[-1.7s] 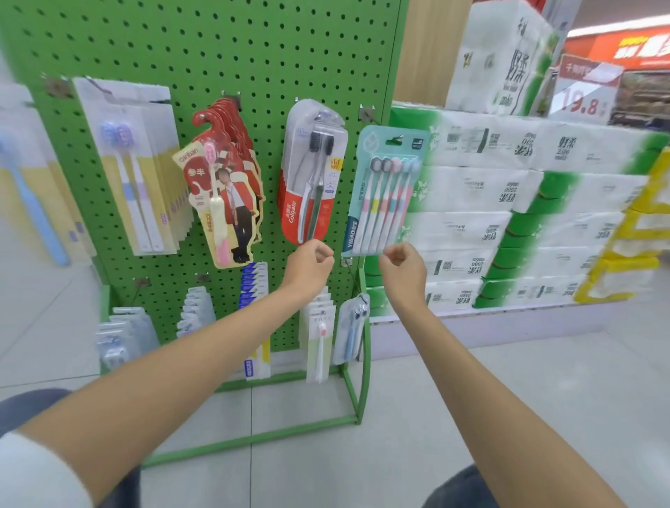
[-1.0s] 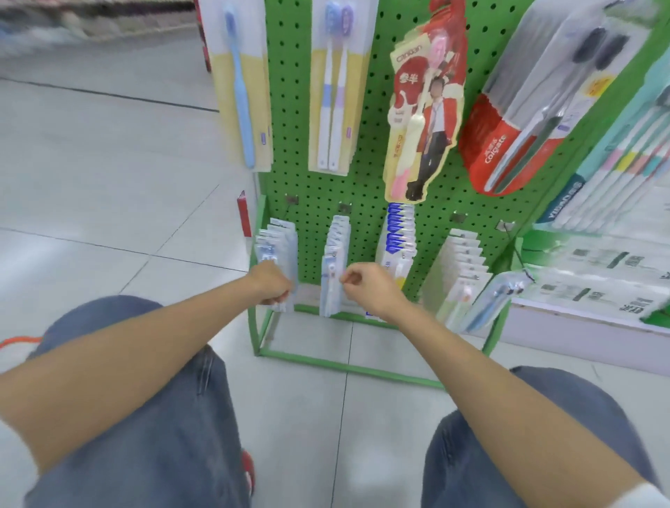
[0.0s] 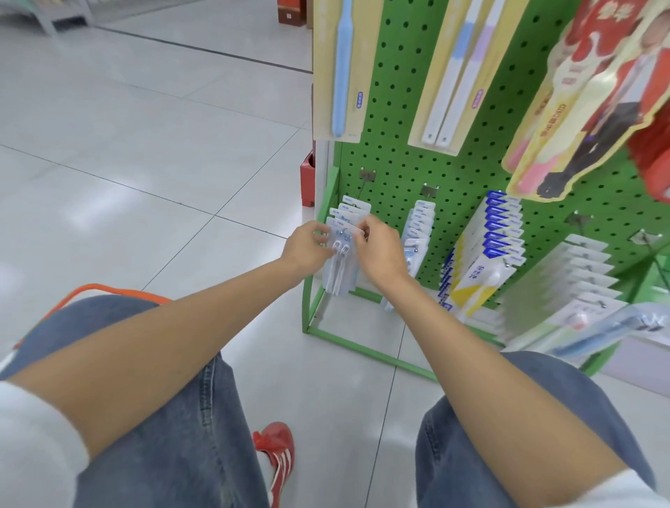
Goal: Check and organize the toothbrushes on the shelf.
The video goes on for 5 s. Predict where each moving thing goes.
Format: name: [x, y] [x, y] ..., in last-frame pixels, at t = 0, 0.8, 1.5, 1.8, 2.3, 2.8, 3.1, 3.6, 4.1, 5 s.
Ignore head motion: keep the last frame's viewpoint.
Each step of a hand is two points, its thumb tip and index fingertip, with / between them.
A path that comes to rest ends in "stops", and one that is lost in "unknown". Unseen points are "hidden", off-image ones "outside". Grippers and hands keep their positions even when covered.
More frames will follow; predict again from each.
light blue twin toothbrush pack: [338, 260] [399, 312] [395, 283] [395, 279] [396, 269] [381, 299] [380, 299] [381, 287] [356, 274] [338, 255]
left hand: [332, 252]/[330, 236] [395, 276]/[402, 276] [371, 239]/[381, 236] [412, 244]/[382, 234] [399, 235]/[403, 215] [385, 262]/[402, 252] [383, 260]/[398, 253] [378, 243]/[385, 248] [317, 236]/[325, 233] [328, 230]/[330, 218]
right hand: [361, 232]/[358, 239] [419, 271]/[423, 299] [392, 352]/[392, 333] [400, 346]/[390, 308] [386, 338]/[387, 320] [405, 257]/[414, 259] [417, 240]/[411, 253] [387, 249]/[375, 242] [369, 253]/[362, 259] [359, 243]/[351, 243]

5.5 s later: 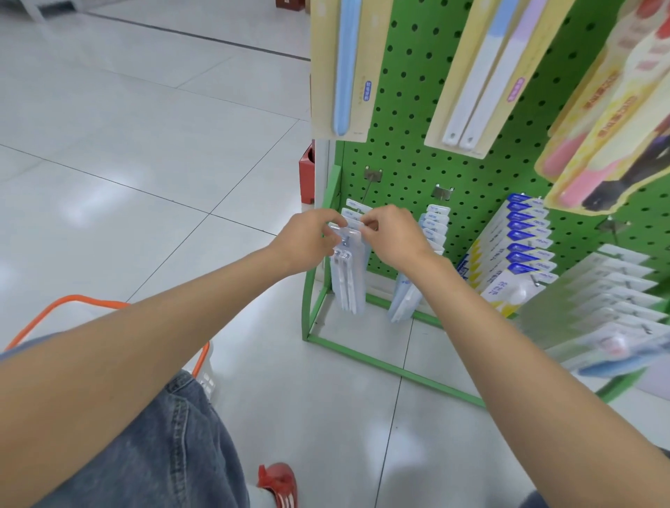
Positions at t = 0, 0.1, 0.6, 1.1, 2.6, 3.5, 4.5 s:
light blue twin toothbrush pack: hidden [358, 263] [377, 274] [391, 303] [376, 292] [384, 291] [408, 333]
left hand: [333, 234]/[344, 229] [336, 232]/[346, 230] [345, 233]/[352, 229] [351, 249]/[358, 242] [366, 221]/[370, 226] [377, 258]/[384, 224] [410, 280]/[425, 274]
right hand: [369, 226]/[368, 235] [366, 226]/[365, 237] [393, 239]/[394, 254] [417, 267]/[406, 269] [393, 371]/[383, 367] [383, 378]/[391, 325] [447, 277]/[446, 291]

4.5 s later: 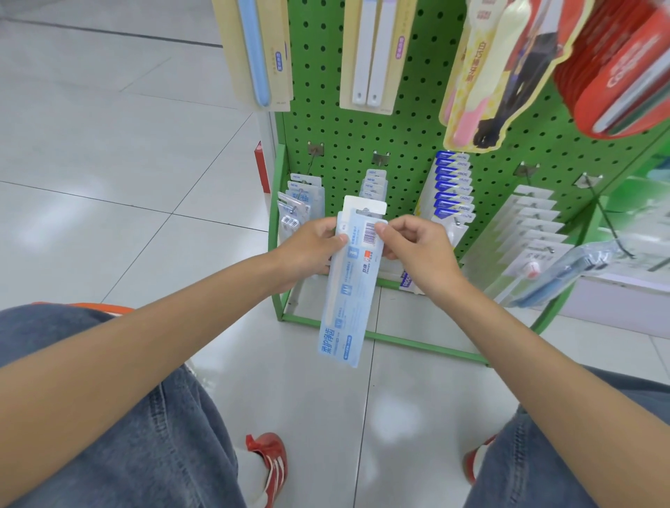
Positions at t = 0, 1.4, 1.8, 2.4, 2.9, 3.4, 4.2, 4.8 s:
light blue twin toothbrush pack: [352, 281] [334, 229] [325, 219] [314, 232] [301, 228] hidden hidden hidden
light blue twin toothbrush pack: hidden hidden hidden hidden hidden [309, 221] [333, 237] [355, 265]
left hand: [347, 234]/[362, 229] [314, 202]/[316, 172] [284, 200]/[284, 181] [286, 210]/[285, 181] [287, 214]/[283, 181] [288, 214]/[291, 183] [289, 213]/[288, 174] [353, 231]/[354, 238]
right hand: [378, 226]/[378, 239] [355, 182]/[338, 184] [332, 177]/[326, 194] [323, 197]/[316, 209] [310, 197]/[303, 202] [311, 190]/[313, 195] [355, 199]/[347, 181] [370, 215]/[372, 220]

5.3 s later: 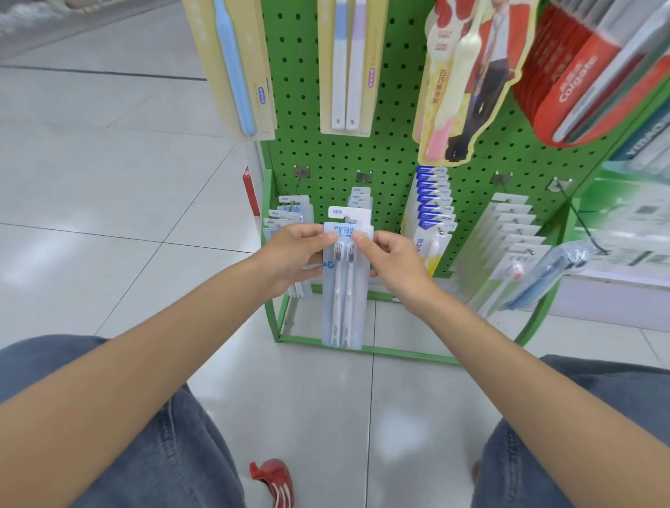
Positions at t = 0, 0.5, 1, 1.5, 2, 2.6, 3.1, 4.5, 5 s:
light blue twin toothbrush pack: [345, 278] [332, 273] [339, 261] [328, 267] [333, 278] [344, 289] [338, 282] [319, 253] [317, 235]
left hand: [338, 236]/[338, 235] [310, 225]/[306, 225] [332, 204]/[316, 215] [322, 245]/[328, 215] [318, 238]/[330, 223] [337, 252]/[353, 237] [329, 246]/[339, 231] [316, 216]/[309, 216] [293, 230]/[275, 207]
right hand: [353, 232]/[365, 261] [343, 329]/[337, 310] [355, 338]/[343, 293] [335, 354]/[334, 316] [339, 351]/[335, 337] [365, 250]/[372, 261] [345, 251]/[360, 239] [331, 197]/[321, 197] [321, 183]/[313, 188]

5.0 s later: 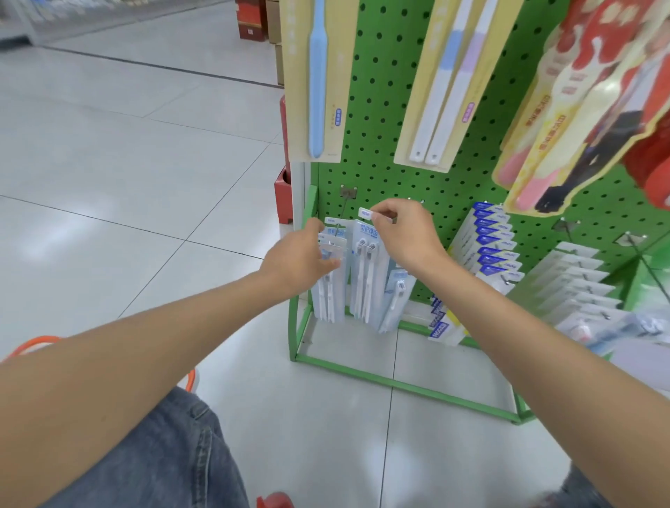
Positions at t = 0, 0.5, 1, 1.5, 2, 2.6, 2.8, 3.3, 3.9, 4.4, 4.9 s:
light blue twin toothbrush pack: [328, 281] [324, 281] [327, 279] [325, 283] [324, 282] [328, 285] [329, 287] [342, 298] stops
light blue twin toothbrush pack: [366, 266] [358, 272] [355, 259] [340, 264] hidden hidden hidden hidden hidden hidden hidden
light blue twin toothbrush pack: hidden hidden hidden hidden [347, 259] [365, 277] [379, 286] [404, 322] [381, 293] [371, 289] [371, 286]
left hand: [340, 258]/[322, 229] [328, 251]/[318, 255] [328, 249]/[319, 253] [326, 253]/[323, 259] [326, 254]/[324, 261] [324, 252]/[325, 261] [332, 244]/[336, 248] [405, 278]/[412, 273] [363, 236]/[368, 228] [350, 223]/[359, 221] [365, 244]/[370, 223]
right hand: [378, 211]/[368, 215] [362, 229]/[355, 232] [362, 214]/[356, 219] [342, 229]/[344, 238] [343, 219]/[348, 224] [381, 236]/[369, 240] [395, 250]/[384, 234] [416, 261]/[415, 261] [403, 308]/[398, 299] [391, 373]/[388, 363] [368, 384]/[381, 313]

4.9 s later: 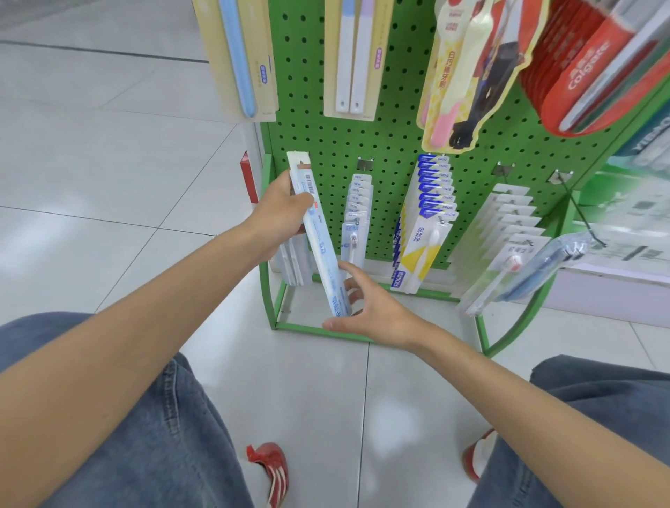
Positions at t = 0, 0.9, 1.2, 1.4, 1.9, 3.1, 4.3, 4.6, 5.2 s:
light blue twin toothbrush pack: [292, 251] [292, 251] [292, 251] [292, 251] [292, 251] [278, 243] [284, 240] [281, 239] [288, 245]
light blue twin toothbrush pack: [319, 237] [340, 259] [343, 265] [344, 266] [354, 260] [315, 223] [313, 221] [301, 222] hidden
left hand: [309, 198]/[313, 179] [329, 202]/[344, 194] [342, 210]/[358, 206] [343, 212]/[358, 208] [358, 214]/[352, 197] [282, 213]/[276, 213] [281, 213]/[276, 227] [286, 216]/[279, 228] [317, 210]/[311, 225]
right hand: [323, 324]/[333, 263] [348, 279]/[350, 278] [365, 231]/[371, 235] [371, 216]/[377, 233] [334, 247]/[344, 215] [331, 176]/[327, 180] [325, 187]/[327, 199] [305, 188]/[305, 196] [371, 202]/[359, 198]

